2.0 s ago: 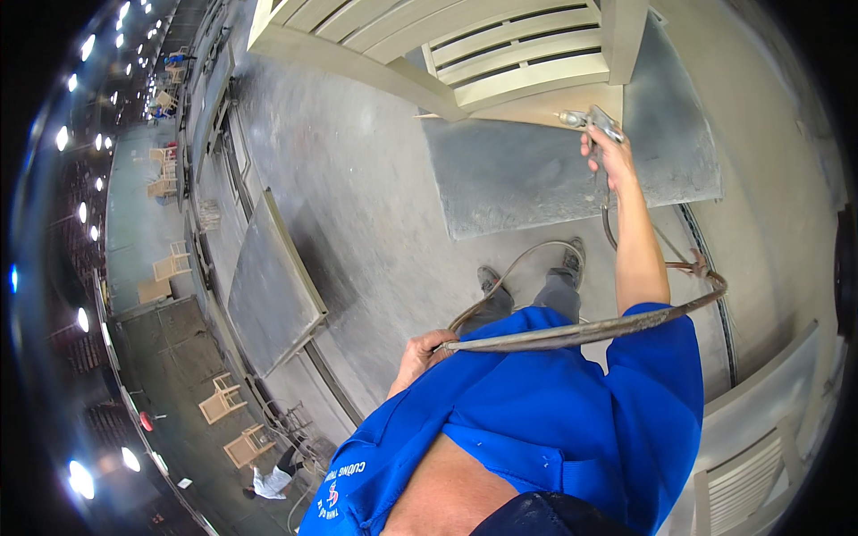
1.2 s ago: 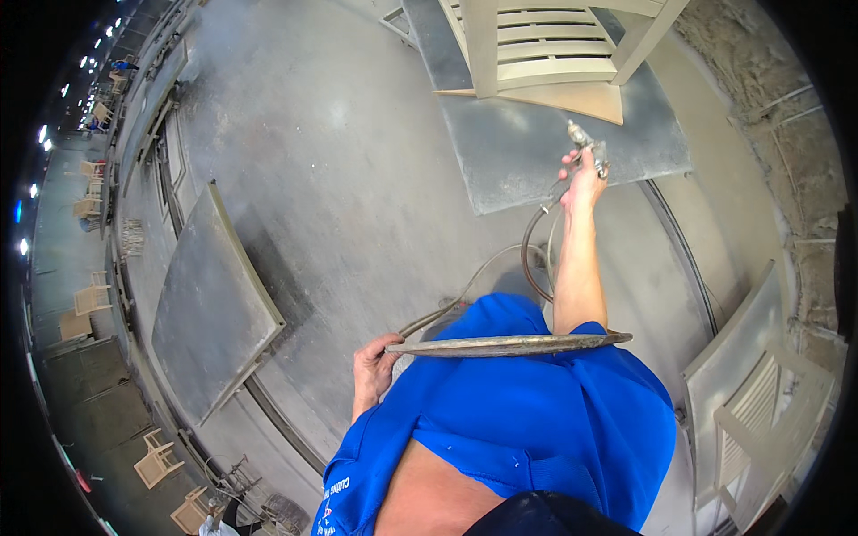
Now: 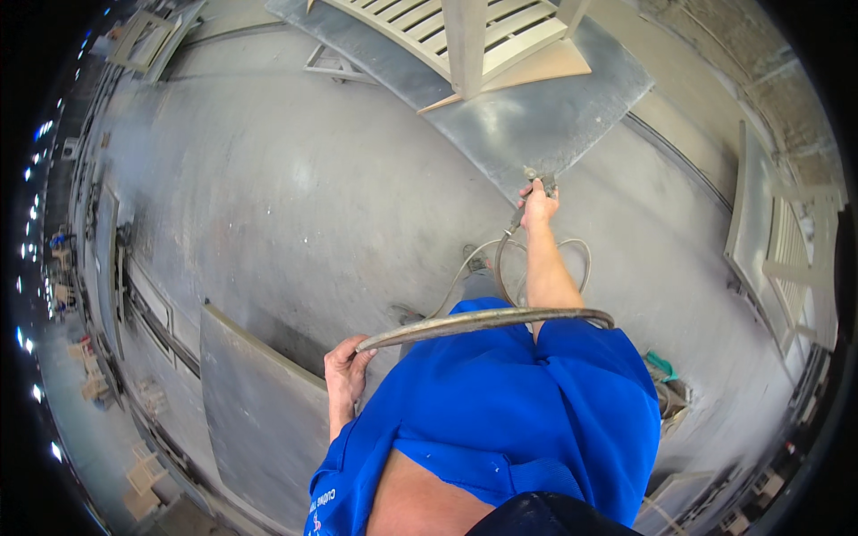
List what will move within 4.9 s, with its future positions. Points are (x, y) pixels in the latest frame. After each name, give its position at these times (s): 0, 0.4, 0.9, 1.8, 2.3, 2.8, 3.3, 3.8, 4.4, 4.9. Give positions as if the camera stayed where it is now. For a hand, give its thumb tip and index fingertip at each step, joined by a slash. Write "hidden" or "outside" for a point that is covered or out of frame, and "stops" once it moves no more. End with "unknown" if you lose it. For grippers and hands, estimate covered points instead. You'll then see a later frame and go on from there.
metal paint spray gun: (542, 184) (554, 157) (555, 168) hidden hidden hidden (508, 285) (516, 247) (522, 215) (506, 182)
long paint-stained spray hose: (483, 319) (416, 361) (399, 352) (352, 267) (216, 287) (242, 315) (295, 363) (345, 229) (310, 262) (307, 267)
left hand: (375, 351)/(369, 342) (319, 350)/(317, 342) (305, 347)/(302, 339) (327, 274)/(327, 257) (308, 291)/(315, 268) (279, 282)/(272, 271) (270, 292)/(271, 288) (341, 246)/(347, 231) (264, 232)/(271, 221) (234, 223)/(236, 215)
right hand: (536, 179)/(539, 180) (549, 161)/(561, 150) (552, 169)/(558, 164) (524, 211)/(517, 207) (519, 205)/(526, 193) (628, 295)/(637, 278) (499, 300)/(511, 289) (523, 180)/(529, 175) (514, 219)/(508, 212) (505, 174)/(510, 177)

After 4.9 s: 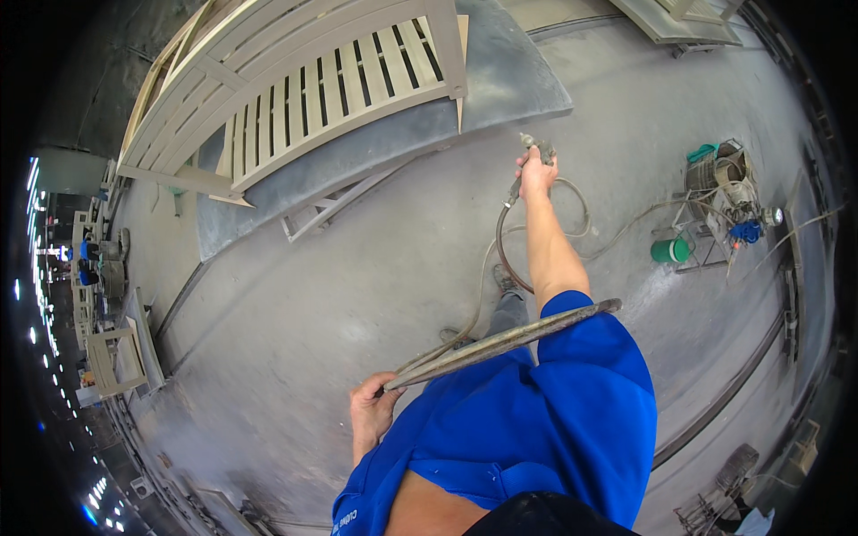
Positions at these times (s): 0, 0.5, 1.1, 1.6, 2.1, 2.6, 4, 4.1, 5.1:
metal paint spray gun: (539, 151) (576, 82) (527, 147) (511, 131) (531, 93) (503, 183) (412, 61) (413, 61) (403, 99)
long paint-stained spray hose: (503, 344) (518, 361) (499, 340) (464, 353) (453, 381) (420, 336) (395, 275) (397, 278) (354, 375)
left hand: (403, 386)/(398, 379) (403, 378)/(399, 368) (396, 390)/(391, 380) (371, 406)/(365, 397) (355, 397)/(350, 387) (327, 326)/(324, 314) (291, 286)/(294, 279) (291, 286)/(295, 279) (298, 341)/(298, 333)
right hand: (533, 147)/(536, 147) (572, 84)/(573, 75) (519, 143)/(523, 142) (503, 127)/(507, 126) (526, 95)/(527, 91) (499, 185)/(503, 186) (407, 55)/(420, 51) (408, 56)/(422, 51) (389, 93)/(408, 88)

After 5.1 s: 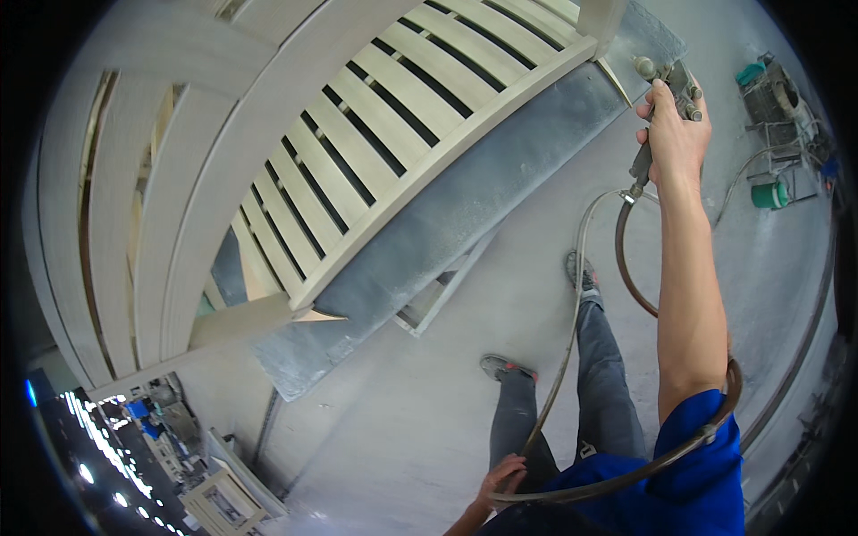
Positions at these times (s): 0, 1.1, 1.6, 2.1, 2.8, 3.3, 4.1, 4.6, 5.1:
metal paint spray gun: (674, 88) (552, 8) (700, 119) (610, 55) (498, 51) (537, 87) (445, 108) (517, 246) (333, 144)
long paint-stained spray hose: (630, 477) (659, 440) (643, 487) (644, 482) (649, 475) (634, 475) (620, 471) (594, 497) (593, 492)
left hand: (524, 472)/(523, 465) (517, 431)/(516, 427) (514, 430)/(513, 426) (510, 431)/(508, 429) (505, 437)/(504, 435) (501, 439)/(500, 437) (495, 443)/(493, 442) (480, 446)/(480, 446) (455, 468)/(452, 465)
right hand: (650, 75)/(661, 65) outside (690, 97)/(681, 98) (597, 43)/(597, 52) (481, 18)/(476, 32) (531, 64)/(524, 67) (435, 89)/(427, 90) (496, 234)/(497, 224) (317, 114)/(309, 121)

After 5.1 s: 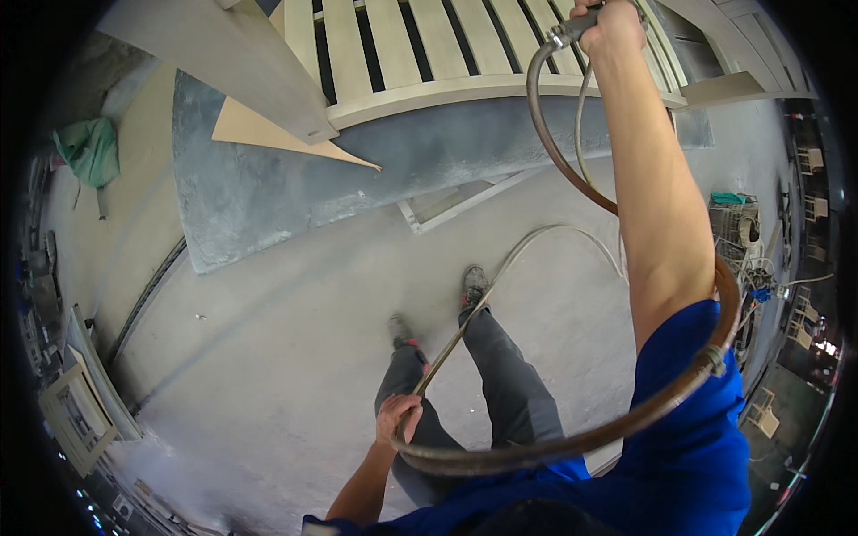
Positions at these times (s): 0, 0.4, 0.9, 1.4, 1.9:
metal paint spray gun: (590, 16) (681, 177) (513, 12) (591, 86) (593, 136)
long paint-stained spray hose: (597, 437) (523, 503) (512, 464) (482, 491) (451, 533)
left hand: (422, 410)/(418, 406) (382, 405)/(379, 401) (361, 399)/(359, 395) (354, 397)/(352, 394) (346, 397)/(345, 394)
right hand: outside (677, 159)/(667, 159) outside (591, 60)/(578, 55) (584, 125)/(575, 126)

